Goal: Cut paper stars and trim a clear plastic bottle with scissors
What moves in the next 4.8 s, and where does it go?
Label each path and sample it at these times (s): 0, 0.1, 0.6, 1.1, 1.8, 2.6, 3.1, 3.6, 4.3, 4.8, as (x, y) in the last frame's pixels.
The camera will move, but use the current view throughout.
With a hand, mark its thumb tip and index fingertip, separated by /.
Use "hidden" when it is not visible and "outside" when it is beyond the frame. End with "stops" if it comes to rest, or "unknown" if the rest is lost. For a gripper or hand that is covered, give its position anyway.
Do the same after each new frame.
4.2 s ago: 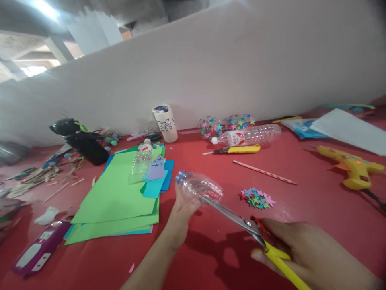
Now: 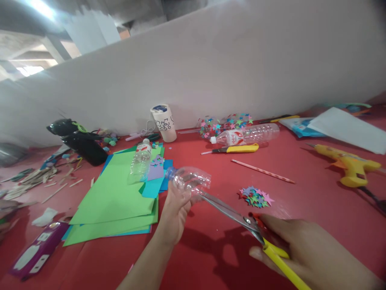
clear plastic bottle top with blue cap: (189, 180) (189, 180) (190, 180) (189, 179) (195, 183) (200, 186) (200, 186) (204, 191) stops
left hand: (190, 189)/(182, 167) (192, 189)/(183, 168) (192, 189)/(183, 168) (192, 189)/(182, 168) (197, 194)/(187, 173) (204, 200)/(191, 173) (205, 199)/(190, 171) (210, 204)/(196, 175) (211, 205)/(203, 181) (210, 205)/(202, 180)

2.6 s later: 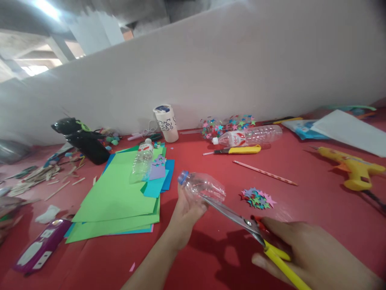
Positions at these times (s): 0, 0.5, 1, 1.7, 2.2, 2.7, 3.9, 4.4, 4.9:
clear plastic bottle top with blue cap: (202, 186) (202, 187) (206, 191) (207, 191) (207, 191) (206, 191) (224, 157) (229, 145) (229, 151)
yellow-handled scissors: (256, 230) (256, 231) (256, 231) (256, 230) (256, 229) (254, 229) (288, 154) (289, 138) (272, 150)
left hand: (207, 200)/(194, 173) (207, 199)/(192, 171) (212, 205)/(199, 175) (213, 205)/(205, 181) (213, 206)/(204, 180) (212, 207)/(202, 178) (229, 148)/(204, 138) (231, 145)/(222, 125) (228, 149)/(228, 140)
right hand: (248, 250)/(264, 248) (244, 243)/(265, 247) (246, 248)/(268, 251) (246, 245)/(264, 249) (245, 244)/(264, 248) (246, 244)/(264, 249) (257, 163)/(256, 173) (256, 149)/(273, 179) (246, 161)/(254, 172)

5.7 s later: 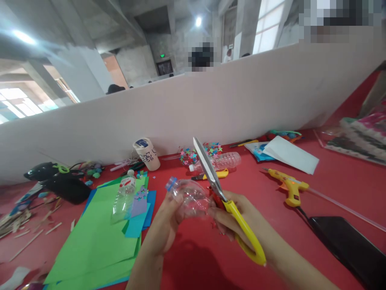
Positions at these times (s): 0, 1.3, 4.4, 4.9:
clear plastic bottle top with blue cap: (189, 197) (165, 202) (174, 216) (177, 217)
yellow-handled scissors: (223, 199) (218, 233) (225, 260) (224, 261)
left hand: (183, 191)/(187, 178) (160, 203)/(163, 186) (170, 220)/(170, 202) (174, 221)/(173, 204)
right hand: (203, 210)/(213, 213) (208, 251)/(222, 251) (214, 269)/(231, 278) (211, 271)/(227, 277)

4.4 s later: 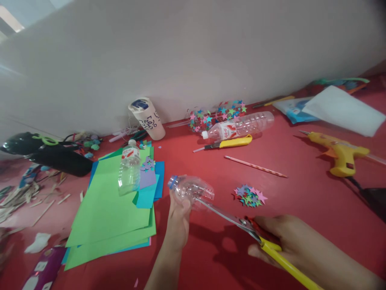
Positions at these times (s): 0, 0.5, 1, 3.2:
clear plastic bottle top with blue cap: (191, 190) (195, 192) (199, 194) (202, 195)
left hand: (188, 196)/(183, 174) (193, 197)/(187, 176) (196, 199)/(188, 175) (204, 205)/(189, 176)
right hand: (242, 243)/(260, 250) (240, 245)/(257, 249) (243, 251)/(260, 252) (242, 239)/(263, 247)

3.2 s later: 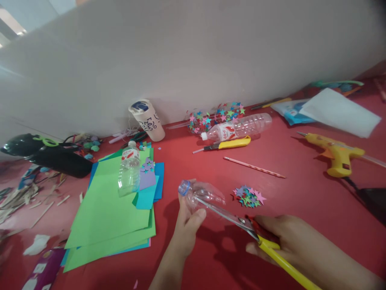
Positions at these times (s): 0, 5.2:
left hand: (204, 205)/(189, 177) (190, 196)/(182, 178)

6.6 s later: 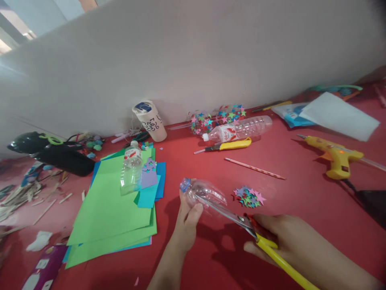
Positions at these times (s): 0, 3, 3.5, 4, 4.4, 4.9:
clear plastic bottle top with blue cap: (203, 195) (189, 187) (188, 187) (192, 189) (191, 189) (195, 190)
left hand: (198, 198)/(187, 179) (194, 195)/(183, 176) (195, 195)/(183, 175) (199, 199)/(184, 176) (196, 198)/(184, 175) (184, 191)/(182, 177)

